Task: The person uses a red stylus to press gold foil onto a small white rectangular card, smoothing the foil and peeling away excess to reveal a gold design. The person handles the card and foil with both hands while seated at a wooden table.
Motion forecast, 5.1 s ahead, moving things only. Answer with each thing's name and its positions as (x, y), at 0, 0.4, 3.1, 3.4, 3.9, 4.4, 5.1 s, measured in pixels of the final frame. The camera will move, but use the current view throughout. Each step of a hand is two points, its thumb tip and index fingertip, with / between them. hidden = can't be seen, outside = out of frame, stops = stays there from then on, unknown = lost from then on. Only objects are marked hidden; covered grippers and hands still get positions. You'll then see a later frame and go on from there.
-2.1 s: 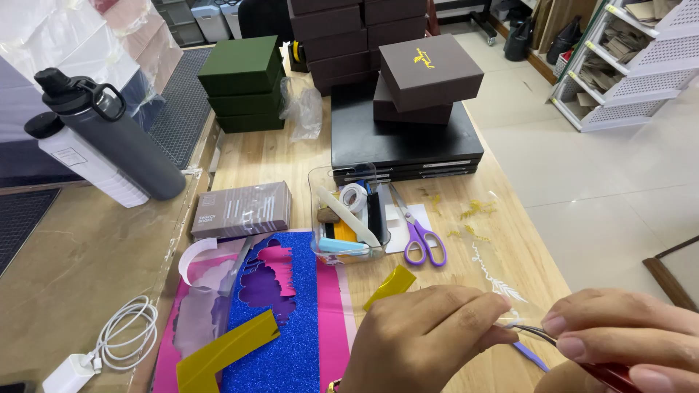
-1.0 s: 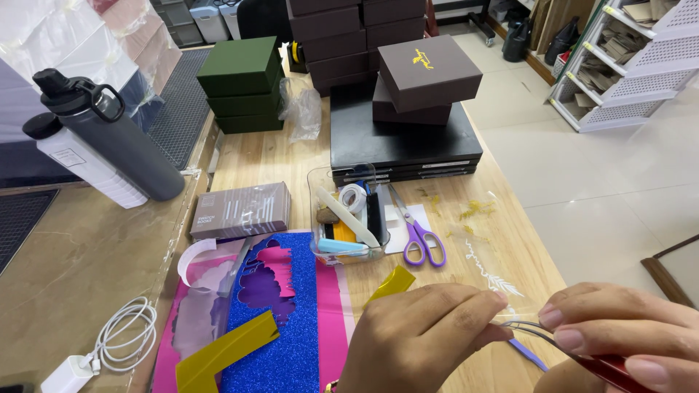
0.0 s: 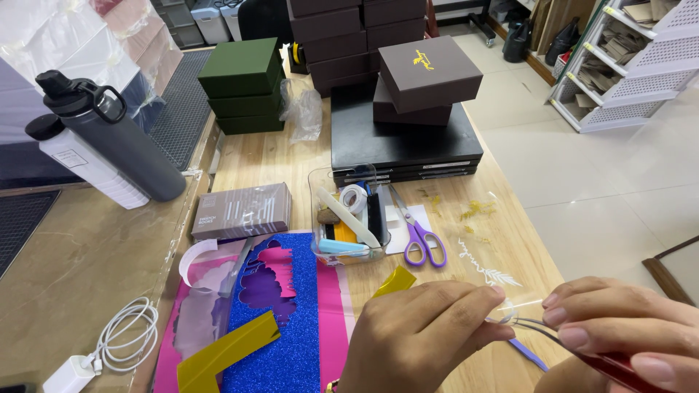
clear film with gold lettering: (486, 273) (484, 268) (388, 195) (429, 262) (484, 281) (500, 271) (503, 283)
red tweezers: (598, 361) (597, 360) hidden outside (635, 281) (632, 291) (650, 329)
left hand: (513, 321)/(495, 295) (516, 320)/(496, 296) (426, 285)/(411, 265) (405, 287)/(401, 274) (437, 284)/(414, 274) (469, 289)/(437, 252) (453, 286)/(444, 252)
right hand: outside/(646, 359) outside/(647, 360) outside outside (614, 299)/(570, 281) (567, 284)/(577, 294) (586, 300)/(594, 305)

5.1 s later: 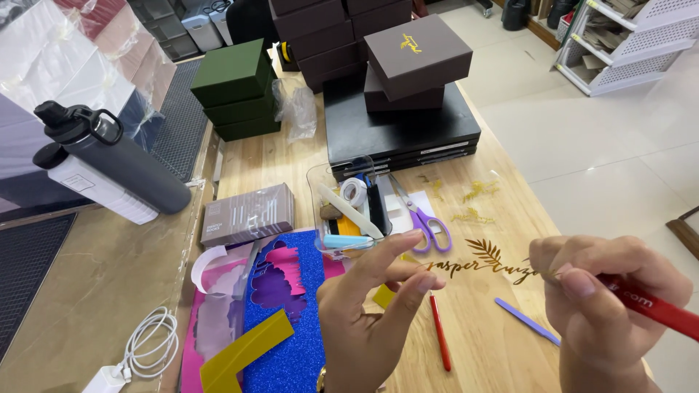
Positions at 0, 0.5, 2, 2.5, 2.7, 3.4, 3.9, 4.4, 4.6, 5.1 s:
clear film with gold lettering: (483, 265) (502, 154) hidden hidden hidden hidden hidden hidden hidden hidden
red tweezers: (633, 298) (585, 150) hidden (491, 352) (493, 353) (488, 351) (494, 376) stops
small gold foil rectangle with white backing: (389, 290) (389, 290) (389, 290) (389, 290) (389, 290) outside outside outside outside outside
left hand: (428, 273)/(418, 241) (395, 273)/(378, 248) outside (366, 349)/(346, 321) (396, 322)/(374, 291) outside/(396, 388) outside outside outside outside
right hand: (571, 274)/(580, 278) (540, 147)/(547, 151) (541, 335)/(535, 315) (510, 353)/(497, 343) (513, 351)/(499, 343) (514, 359)/(504, 360) (502, 391)/(497, 390) outside outside outside

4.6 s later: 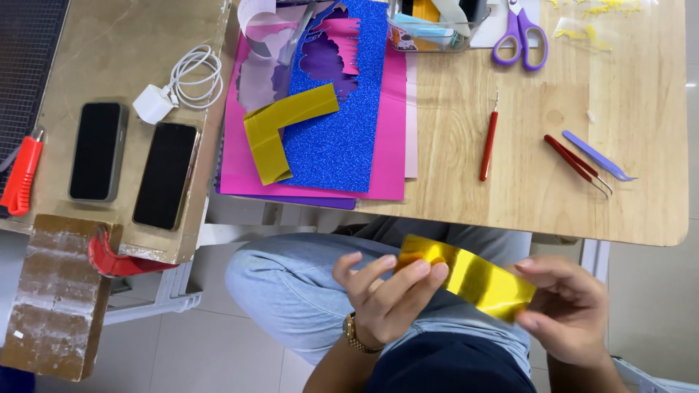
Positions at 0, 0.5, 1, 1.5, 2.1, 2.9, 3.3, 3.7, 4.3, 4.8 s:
small gold foil rectangle with white backing: (467, 277) (456, 265) (452, 267) (481, 276) (485, 272) (489, 274) (487, 273) (447, 220) (460, 190) (446, 188)
red stylus with hooked metal tip: (489, 142) (489, 142) (489, 142) (489, 142) (489, 142) (489, 142) (489, 142) (489, 142) (491, 157) (576, 203)
left hand: (438, 266)/(443, 273) (415, 266)/(425, 284) (415, 285)/(425, 290) (476, 285)/(477, 260) (477, 275)/(486, 254) (477, 278)/(487, 257) (473, 279)/(489, 259) (440, 224)/(451, 213) (453, 176)/(460, 175) (456, 212)/(467, 207)
right hand: (520, 320)/(524, 268) (523, 280)/(528, 252) (519, 279)/(527, 265) (491, 259)/(490, 252) (487, 261)/(497, 257) (494, 265)/(496, 263) (499, 268)/(497, 266) (546, 200)/(543, 201) (511, 128)/(503, 135) (538, 194)/(543, 192)

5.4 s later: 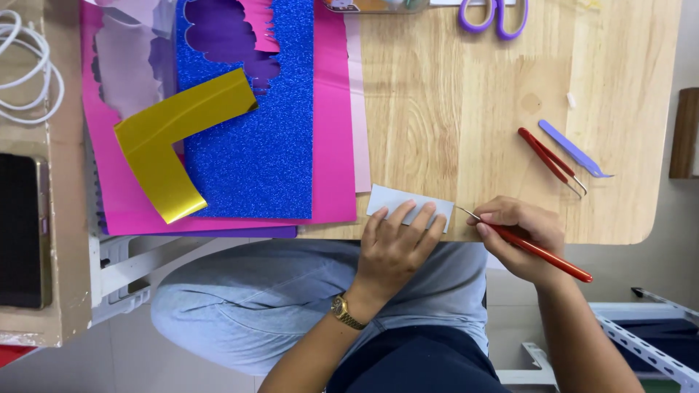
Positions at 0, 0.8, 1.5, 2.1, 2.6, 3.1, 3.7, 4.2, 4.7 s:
small gold foil rectangle with white backing: (411, 207) (411, 205) (412, 205) (412, 204) (412, 204) (411, 205) (423, 209) (427, 204) (433, 202)
red stylus with hooked metal tip: (530, 247) (520, 244) (516, 249) (511, 250) (515, 249) (515, 251) (540, 234) (546, 236) (550, 235)
left hand: (435, 229)/(441, 218) (434, 223)/(443, 211) (433, 224)/(443, 213) (434, 224)/(445, 212) (433, 222)/(444, 212) (440, 228)/(442, 213) (468, 261)/(449, 238) (466, 245)/(452, 242) (450, 236)/(448, 246)
right hand: (475, 224)/(478, 222) (470, 224)/(472, 226) (468, 227)/(470, 234) (467, 223)/(471, 235) (470, 225)/(473, 233) (469, 227)/(471, 233) (501, 205)/(507, 211) stops

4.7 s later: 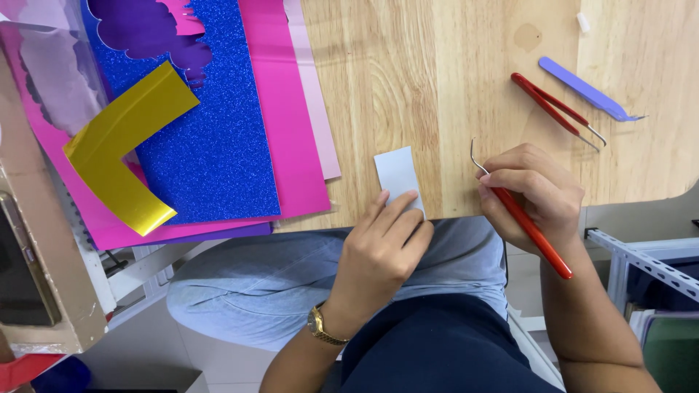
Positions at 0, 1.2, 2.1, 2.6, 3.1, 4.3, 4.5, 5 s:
small gold foil rectangle with white backing: (400, 183) (405, 165) (409, 166) (409, 166) (410, 166) (394, 172) stops
red stylus with hooked metal tip: (525, 221) (452, 279) (447, 276) (441, 273) (444, 272) (446, 283) (446, 279) (451, 283)
left hand: (421, 221)/(421, 231) (402, 211)/(396, 210) (397, 211)/(391, 214) (397, 212)/(394, 210) (401, 215)/(399, 206) (412, 213)/(418, 200) (408, 212)/(425, 207) (414, 212)/(418, 215)
right hand: (483, 179)/(487, 185) (414, 255)/(419, 250) (413, 245)/(419, 246) (412, 240)/(417, 245) (414, 240)/(421, 244) (426, 248)/(424, 258) (427, 242)/(427, 255) (430, 244)/(429, 254)

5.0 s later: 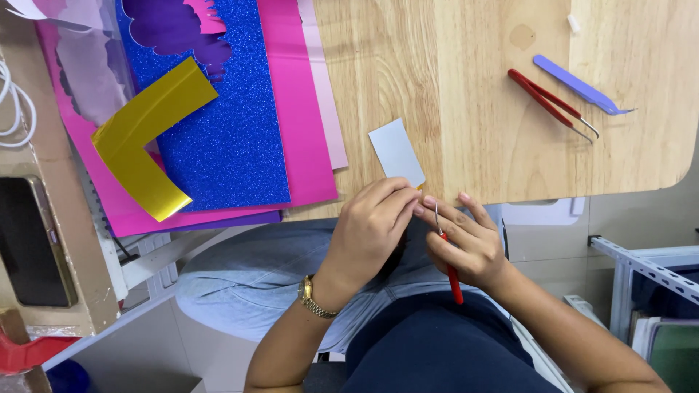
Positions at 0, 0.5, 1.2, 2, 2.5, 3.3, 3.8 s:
red stylus with hooked metal tip: (450, 267) (452, 267) (469, 269) (458, 251) (458, 251) (459, 250) (491, 242)
left hand: (414, 196)/(418, 199) (407, 189)/(415, 191) (413, 199)/(421, 191) (413, 192)/(419, 186) (412, 188)/(419, 184) (409, 184)/(420, 183) (417, 186)/(426, 180)
right hand: (430, 230)/(429, 240) (430, 229)/(431, 241) (432, 243)/(433, 237) (432, 230)/(437, 231) (433, 230)/(438, 231) (434, 228)/(437, 230) (458, 225)/(466, 220)

